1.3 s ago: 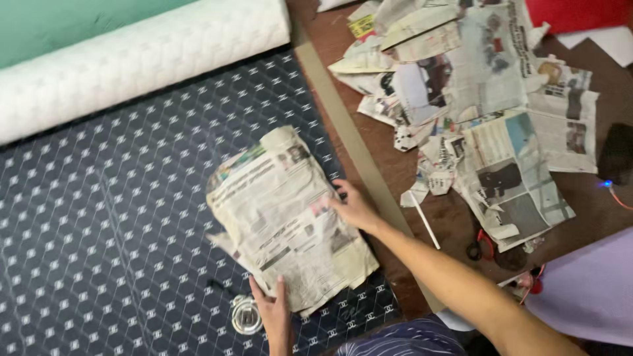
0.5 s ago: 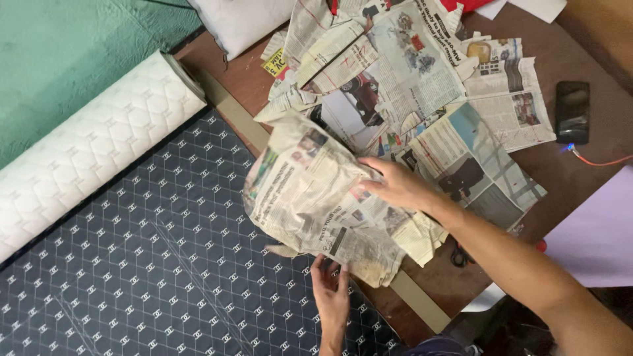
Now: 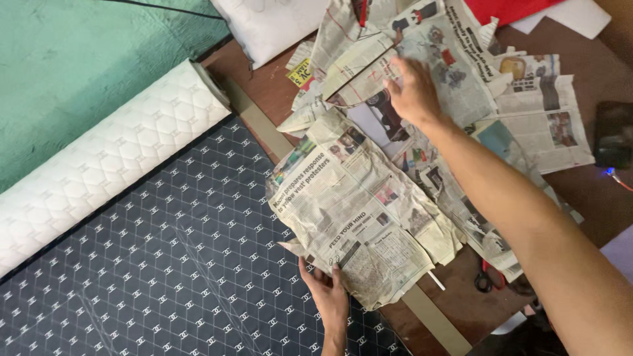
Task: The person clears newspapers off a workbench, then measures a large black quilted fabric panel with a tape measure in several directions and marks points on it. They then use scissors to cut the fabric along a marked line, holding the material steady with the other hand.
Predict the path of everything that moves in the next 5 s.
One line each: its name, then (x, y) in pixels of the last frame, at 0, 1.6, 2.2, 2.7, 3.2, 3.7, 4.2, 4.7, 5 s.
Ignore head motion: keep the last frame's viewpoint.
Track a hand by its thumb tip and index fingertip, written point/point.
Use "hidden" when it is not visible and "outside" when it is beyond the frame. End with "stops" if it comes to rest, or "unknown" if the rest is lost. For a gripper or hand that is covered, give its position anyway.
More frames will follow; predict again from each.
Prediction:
folded newspaper sheet with headline: (361, 211) (346, 262) stops
newspaper pattern template with drawn lines: (358, 61) (352, 44) (309, 316) (321, 346) (321, 351) outside outside outside outside
left hand: (335, 267)/(300, 258) (304, 326)/(281, 310) outside outside/(280, 353) outside outside outside outside outside
right hand: (382, 77)/(392, 52) outside outside/(267, 312) (328, 318)/(321, 297) (350, 342)/(338, 311) outside/(301, 347) (315, 349)/(310, 335) outside outside

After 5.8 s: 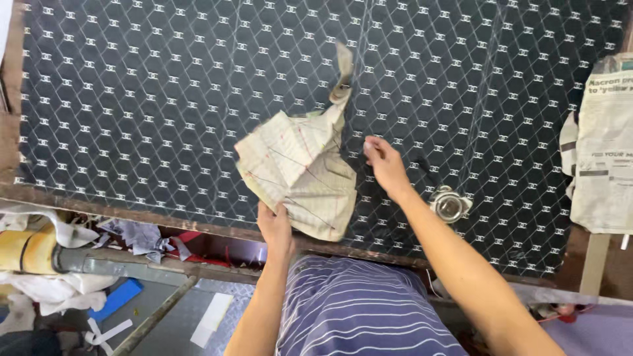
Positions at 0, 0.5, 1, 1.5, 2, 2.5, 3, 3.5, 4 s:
newspaper pattern template with drawn lines: (302, 168) (307, 164) (304, 117) (312, 114) (320, 90) (322, 117) (326, 135) stops
tape measure with yellow blade: (450, 206) (450, 206) (450, 206) (450, 206) (450, 206) (450, 206) (450, 206) (439, 214) (356, 258)
left hand: (284, 202)/(276, 189) (274, 188)/(268, 170) (253, 153)/(242, 135) (237, 151)/(228, 133) (231, 156)/(222, 143) (300, 205)/(305, 206) (329, 231)/(330, 226) (355, 223)/(366, 192) (341, 283)/(361, 233)
right hand: (363, 143)/(361, 135) (345, 104)/(335, 99) (361, 95)/(364, 58) (398, 84)/(387, 51) (400, 81)/(407, 60) (390, 86)/(406, 57) (412, 162)/(423, 142) (424, 228)/(454, 200) (338, 267)/(344, 239)

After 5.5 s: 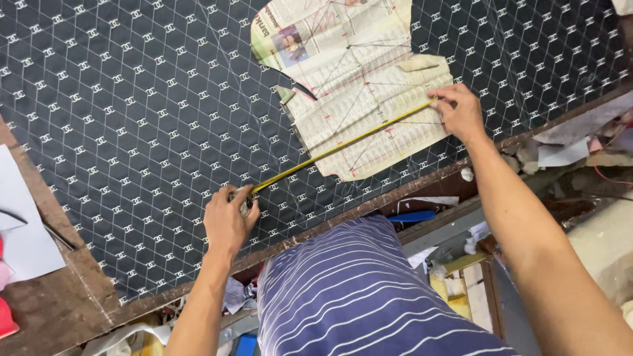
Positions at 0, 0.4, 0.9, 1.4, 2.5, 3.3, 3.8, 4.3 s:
tape measure with yellow blade: (243, 198) (245, 198) (246, 200) (93, 295) (84, 277) (90, 276) (77, 282) (81, 276)
left hand: (255, 204)/(249, 186) (256, 200)/(249, 185) (255, 204)/(248, 188) (120, 289)/(117, 272) (106, 274)/(100, 256) (103, 279)/(97, 263) (107, 278)/(101, 263) (105, 273)/(101, 257)
right hand: (432, 103)/(429, 90) (427, 102)/(425, 88) (434, 99)/(430, 86) (307, 176)/(305, 170) (291, 181)/(291, 174) (315, 192)/(315, 183) (297, 205)/(291, 188) (299, 198)/(295, 181)

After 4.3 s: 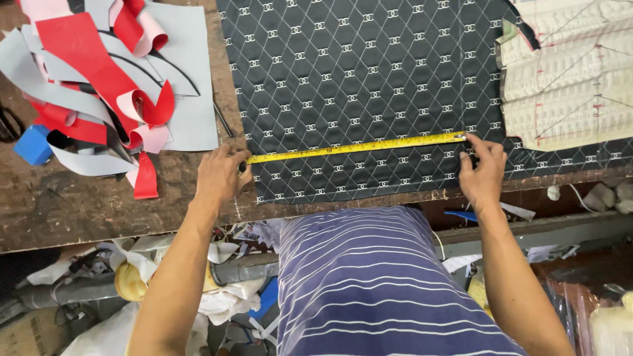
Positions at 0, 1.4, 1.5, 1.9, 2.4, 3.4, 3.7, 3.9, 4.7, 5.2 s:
tape measure with yellow blade: (243, 164) (242, 164) (243, 164) (242, 163) (242, 163) (316, 156) (320, 155) (318, 157) (327, 161) (395, 168)
left hand: (250, 170)/(248, 154) (249, 170)/(247, 153) (249, 170)/(247, 153) (248, 168)/(246, 152) (252, 160)/(244, 154) (326, 158)/(322, 143) (324, 157)/(323, 149) (322, 155)/(321, 149) (335, 153)/(329, 149) (399, 161)/(391, 160)
right hand: (462, 156)/(467, 136) (463, 138)/(469, 134) (463, 138)/(469, 134) (462, 136)/(469, 133) (461, 136)/(468, 133) (460, 138)/(466, 135) (461, 140)/(469, 135) (462, 141)/(469, 135) (566, 116)/(625, 82) (595, 115)/outside

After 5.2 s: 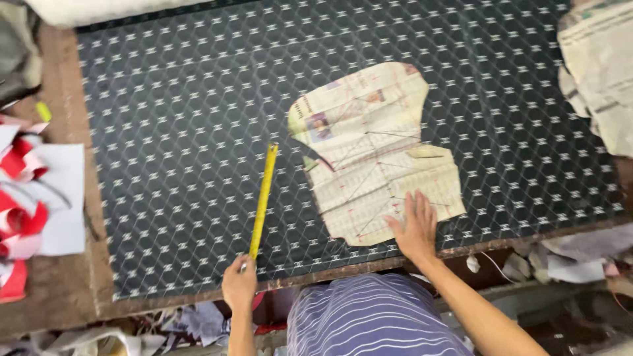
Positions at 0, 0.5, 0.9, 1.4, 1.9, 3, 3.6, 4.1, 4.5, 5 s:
newspaper pattern template with drawn lines: (376, 153) (376, 153) (377, 158) (398, 173) (519, 181) (604, 167) outside outside outside outside
tape measure with yellow blade: (246, 265) (245, 277) (243, 279) (266, 271) (375, 224) (428, 207) (422, 215) (457, 230) (453, 232) (450, 230)
left hand: (248, 259)/(246, 257) (244, 254)/(250, 251) (244, 254)/(252, 253) (269, 248)/(275, 246) (376, 199)/(384, 200) (426, 181)/(431, 181) (416, 190)/(421, 189) (444, 209)/(445, 208) (439, 209)/(442, 210) (437, 209)/(439, 209)
right hand: (387, 218)/(410, 191) (374, 227)/(405, 198) (383, 226)/(399, 203) (461, 216)/(460, 204) (603, 218)/(600, 213) outside outside unknown

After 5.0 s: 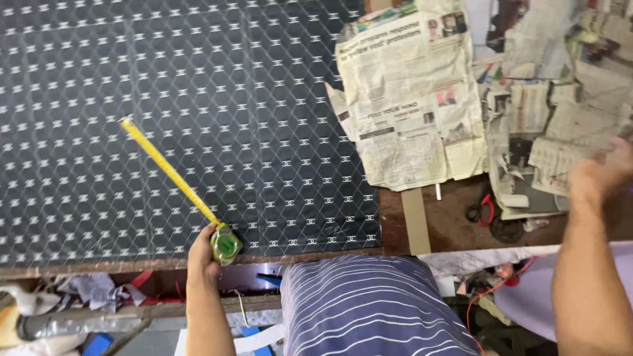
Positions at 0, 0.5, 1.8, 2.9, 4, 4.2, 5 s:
folded newspaper sheet with headline: (408, 99) (411, 95) (527, 142) (514, 165) (514, 165) (514, 165) hidden
newspaper pattern template with drawn lines: (586, 124) (559, 145) hidden hidden hidden hidden hidden
tape measure with yellow blade: (226, 244) (227, 241) (228, 239) (230, 243) (147, 229) (148, 209) (67, 200)
left hand: (213, 221)/(222, 221) (212, 220)/(222, 217) (214, 217)/(222, 216) (218, 221)/(227, 219) (154, 227)/(153, 226) (152, 209)/(150, 204) (72, 199)/(74, 192)
right hand: (588, 149)/(604, 138) (451, 90)/(476, 69) (573, 188)/(574, 183) (353, 207)/(372, 170) (269, 188)/(271, 186) (262, 184)/(266, 185) (268, 179)/(273, 182)

